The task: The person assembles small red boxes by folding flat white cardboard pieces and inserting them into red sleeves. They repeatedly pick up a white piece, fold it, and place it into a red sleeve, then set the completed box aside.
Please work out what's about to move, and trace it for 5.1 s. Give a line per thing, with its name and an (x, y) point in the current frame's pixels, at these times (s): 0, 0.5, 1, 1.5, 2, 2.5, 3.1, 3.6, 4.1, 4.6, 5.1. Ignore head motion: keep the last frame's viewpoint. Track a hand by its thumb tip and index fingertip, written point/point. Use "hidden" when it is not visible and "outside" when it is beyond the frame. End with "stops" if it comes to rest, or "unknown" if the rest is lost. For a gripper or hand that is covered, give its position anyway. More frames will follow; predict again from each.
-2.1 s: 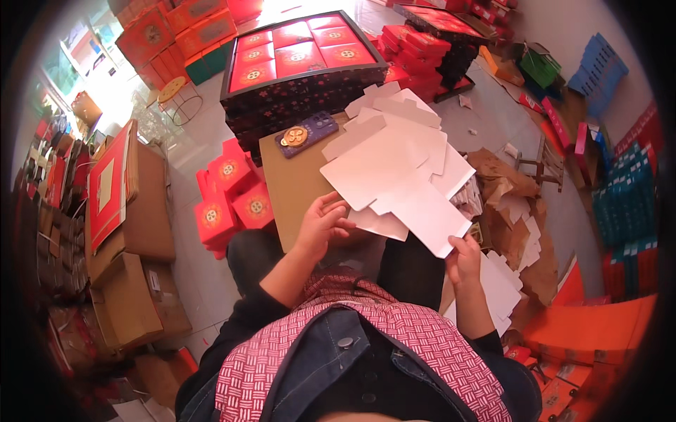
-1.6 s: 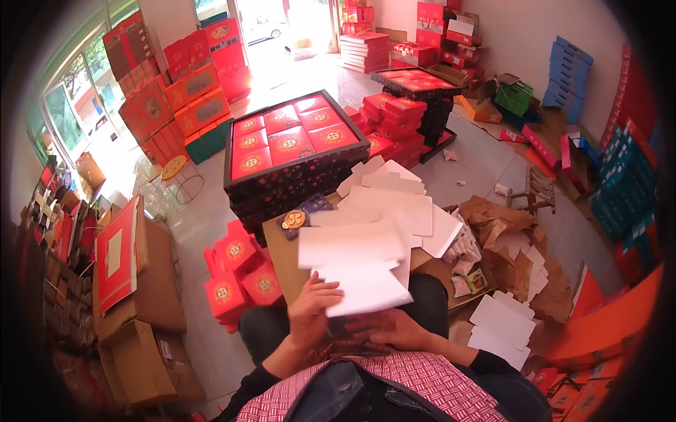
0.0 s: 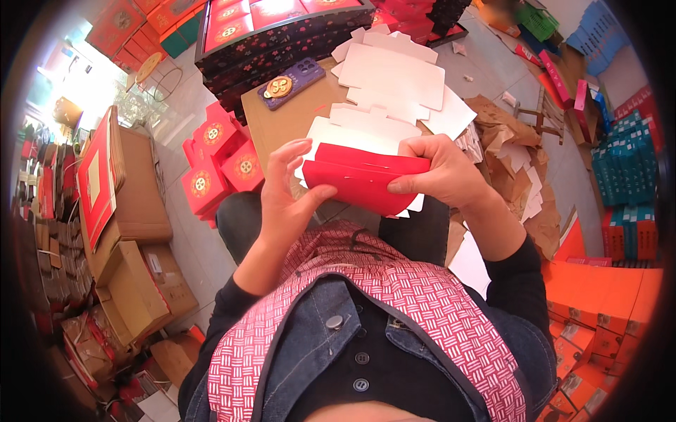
red and white cardboard box blank: (361, 179) (346, 169) (391, 110) (324, 176) (352, 214) (404, 227) (415, 224) (414, 227) stops
red and white cardboard box blank: (370, 158) (504, 109) (584, 86) (401, 83) hidden hidden hidden hidden hidden hidden hidden
red and white cardboard box blank: hidden hidden hidden hidden (411, 157) (395, 104) stops
left hand: (328, 168)/(312, 145) (309, 204)/(318, 199) (311, 131)/(312, 102) (280, 219)/(277, 213) (313, 196)/(333, 203) (385, 217)/(380, 217) (404, 232)/(398, 196) (402, 237)/(394, 201) (399, 220)/(401, 219) stops
right hand: (391, 181)/(400, 182) (626, 89)/(617, 84) (633, 129)/(651, 143) (438, 240)/(409, 216) (427, 135)/(401, 146) (418, 191)/(399, 199) (422, 210)/(406, 188) (427, 216)/(408, 190) (425, 221)/(409, 200) (424, 220)/(409, 204) (424, 222)/(411, 206)

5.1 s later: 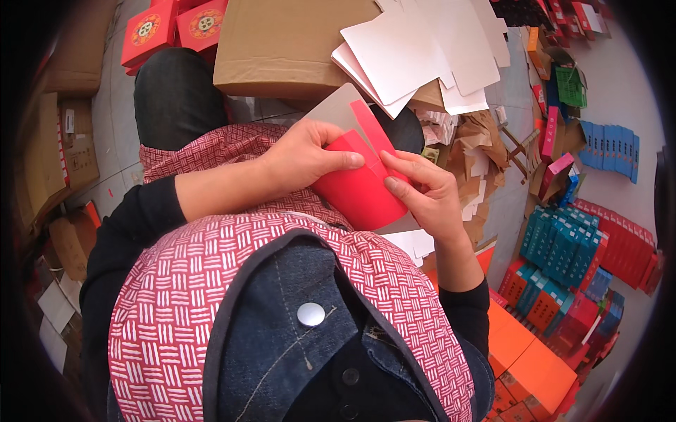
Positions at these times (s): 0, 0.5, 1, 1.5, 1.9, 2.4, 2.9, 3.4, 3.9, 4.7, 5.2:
red and white cardboard box blank: (360, 177) (358, 177) (355, 178) (385, 149) (391, 149) (383, 180) (384, 189) (380, 186) (382, 185) (372, 185) (384, 188)
left hand: (359, 159)/(361, 159) (359, 158)/(362, 157) (357, 157)/(360, 155) (368, 117)/(365, 64) (379, 144)/(388, 72) (386, 125)/(396, 126) (391, 145)/(400, 140) (387, 152)/(395, 121) (380, 149)/(382, 137) (414, 171)/(417, 169) (397, 167)/(410, 153)
right hand: (388, 181)/(383, 156) (384, 181)/(378, 157) (380, 185)/(373, 161) (427, 168)/(451, 114) (445, 153)/(454, 127) (433, 184)/(440, 177) (418, 166)/(413, 145) (417, 163)/(410, 146) (448, 173)/(441, 159) (422, 173)/(421, 156) (422, 191)/(428, 172)

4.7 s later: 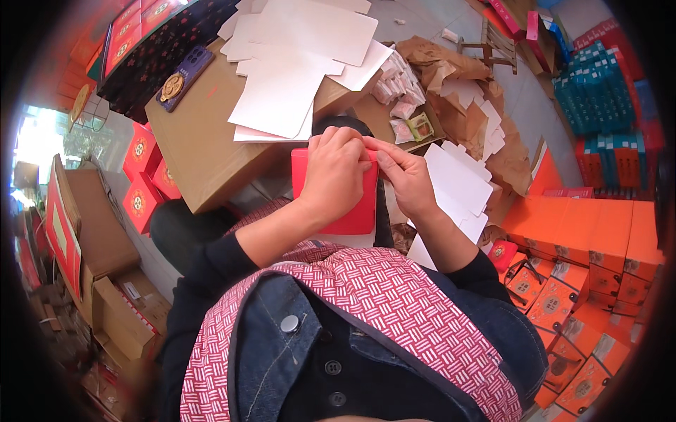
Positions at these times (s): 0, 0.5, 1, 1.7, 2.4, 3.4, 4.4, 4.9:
red and white cardboard box blank: (340, 198) (348, 194) (341, 198) (355, 200) (364, 195) (231, 104) (217, 124) (205, 133)
small white packet: hidden hidden hidden hidden hidden (397, 134) (257, 69) hidden
left hand: (361, 162)/(360, 159) (343, 171)/(341, 153) (332, 174)/(323, 154) (331, 178)/(328, 174) (340, 186)/(335, 169) (190, 102)/(208, 104) (178, 154)/(207, 125) (152, 174)/(136, 151)
right hand: (375, 156)/(366, 143) (385, 170)/(375, 152) (375, 173)/(372, 161) (389, 167)/(376, 164) (411, 165)/(397, 162) (393, 140)/(405, 136) (267, 48)/(269, 20) (225, 132)/(243, 72)

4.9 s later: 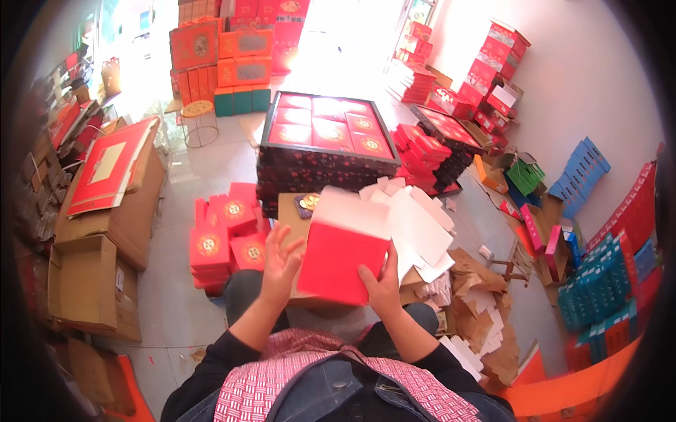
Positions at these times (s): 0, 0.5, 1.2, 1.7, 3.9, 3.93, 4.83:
red and white cardboard box blank: (342, 256) (333, 322) (361, 339) (365, 336) (355, 343) (354, 343) (344, 336)
left hand: (295, 251)/(282, 223) (309, 299)/(318, 298) (344, 306)/(350, 306) (354, 319)/(344, 298) (358, 318)/(354, 312) (361, 318)/(358, 312) (312, 288)/(332, 294)
right hand: (361, 266)/(385, 238) (363, 306)/(358, 296) (391, 289)/(386, 298) (374, 316)/(361, 301) (386, 308)/(380, 304) (386, 308)/(379, 305) (385, 322)/(378, 312)

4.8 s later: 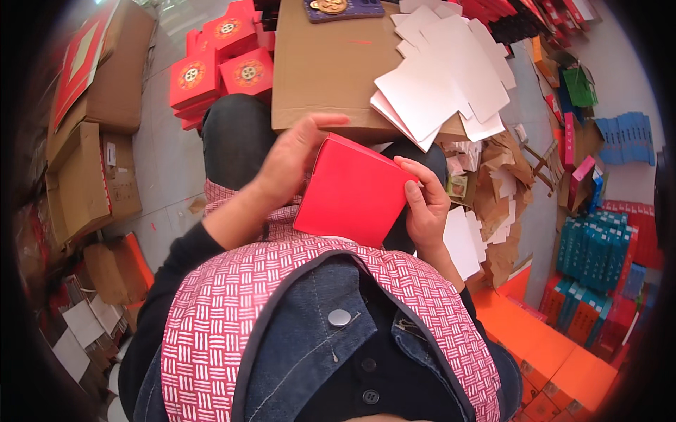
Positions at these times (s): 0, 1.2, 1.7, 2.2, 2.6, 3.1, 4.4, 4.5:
red and white cardboard box blank: (352, 192) (346, 190) (305, 140) (213, 34) (214, 42) (230, 24) stops
red and white cardboard box blank: (441, 79) (441, 79) (441, 79) (441, 79) (441, 79) (439, 83) (404, 214) (403, 215)
left hand: (313, 117)/(343, 127) (318, 171)/(312, 130) (269, 124)/(256, 83) (203, 26)/(184, 28) (197, 35)/(180, 35) (219, 64)/(216, 54) (413, 202)/(412, 197) (411, 203)/(411, 198)
right hand: (411, 183)/(405, 166) (395, 183)/(406, 152) (369, 157)/(392, 111) (343, 161)/(336, 134) (385, 145)/(389, 134) (401, 140)/(422, 120) (465, 189)/(439, 180) (454, 199)/(434, 188)

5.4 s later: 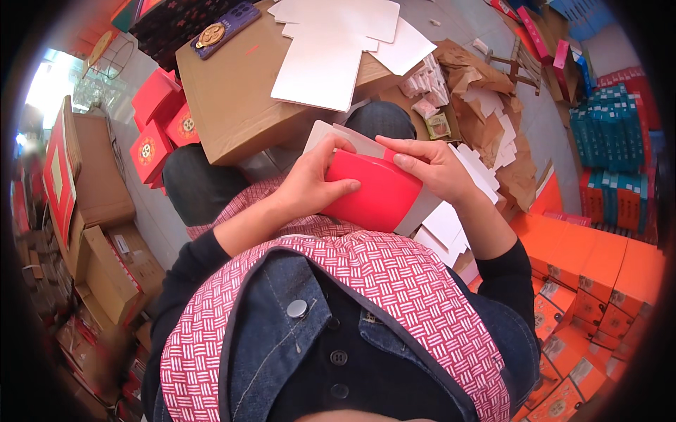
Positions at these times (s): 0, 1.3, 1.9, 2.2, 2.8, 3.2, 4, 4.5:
red and white cardboard box blank: (372, 190) (366, 188) (368, 191) (365, 186) (340, 138) (359, 169) (367, 179) (370, 181)
left hand: (356, 184)/(351, 154) (365, 168)/(367, 162) (364, 166)/(368, 164) (357, 159)/(356, 152) (299, 111)/(295, 83) (329, 121)/(344, 119) (344, 136)/(342, 115) (352, 148)/(351, 120)
right hand: (396, 159)/(378, 142) (387, 167)/(370, 145) (399, 186)/(375, 160) (400, 184)/(375, 151) (381, 103)/(375, 83) (402, 131)/(405, 126) (385, 139)/(369, 122) (386, 141)/(369, 126)

